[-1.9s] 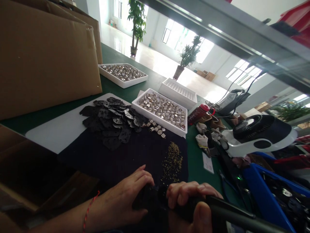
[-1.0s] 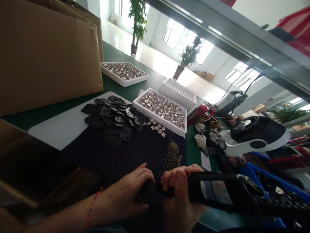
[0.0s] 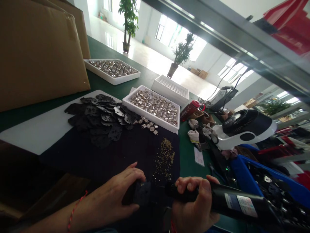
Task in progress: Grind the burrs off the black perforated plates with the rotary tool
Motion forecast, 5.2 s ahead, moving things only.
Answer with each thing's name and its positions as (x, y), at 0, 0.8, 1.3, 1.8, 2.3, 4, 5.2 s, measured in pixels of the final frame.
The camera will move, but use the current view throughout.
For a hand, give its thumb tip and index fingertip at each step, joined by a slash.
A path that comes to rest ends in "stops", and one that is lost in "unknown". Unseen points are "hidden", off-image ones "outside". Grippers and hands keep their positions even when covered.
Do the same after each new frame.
black electric rotary tool: (223, 199) (201, 207) (200, 208) (194, 196) (214, 208) (203, 187) hidden
left hand: (128, 204)/(145, 184) (131, 206)/(145, 184) (131, 206)/(145, 184) (132, 208)/(144, 188) (132, 206)/(144, 184) (132, 206)/(146, 181) (137, 191)/(146, 177)
right hand: (204, 177)/(208, 176) (195, 192)/(197, 187) (194, 194)/(196, 189) (164, 173)/(172, 175) (201, 184)/(205, 177) (191, 168)/(191, 168) unknown

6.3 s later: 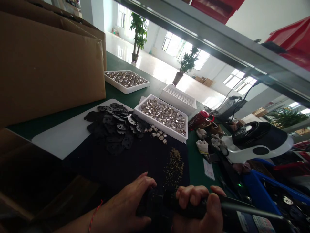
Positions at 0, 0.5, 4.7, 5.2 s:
black electric rotary tool: (225, 211) (220, 207) hidden hidden
left hand: (142, 221)/(156, 189) (143, 221)/(157, 189) (150, 180)/(153, 173) (143, 185)/(152, 165)
right hand: (214, 192)/(212, 189) (208, 186)/(207, 185) unknown

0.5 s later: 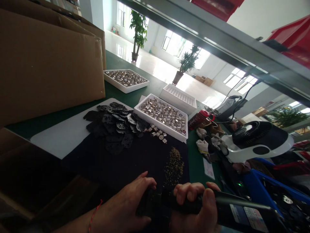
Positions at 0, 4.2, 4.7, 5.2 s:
black electric rotary tool: (220, 207) hidden hidden (232, 206)
left hand: (143, 221)/(156, 188) (150, 180)/(152, 172) (143, 185)/(152, 165) (140, 181)/(160, 166)

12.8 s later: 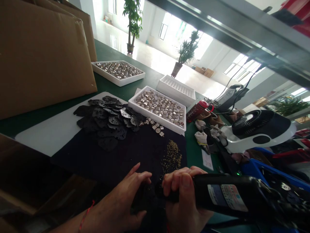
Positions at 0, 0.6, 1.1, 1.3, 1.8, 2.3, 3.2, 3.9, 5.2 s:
black electric rotary tool: (213, 193) (243, 219) (235, 208) (234, 207) (234, 219) (221, 213) (205, 202) (251, 225) (221, 199)
right hand: (184, 170)/(185, 177) (222, 187)/(225, 180) (215, 183)/(217, 182) (215, 181)/(217, 181) (225, 200)/(222, 195) (208, 193)/(208, 189) (169, 179)/(176, 183) (231, 196)/(233, 196) (208, 176)/(206, 176)

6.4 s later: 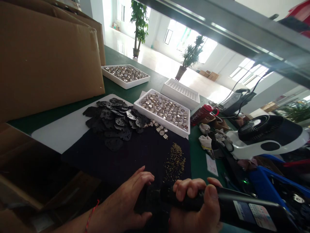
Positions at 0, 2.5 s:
left hand: (143, 209)/(154, 182) outside

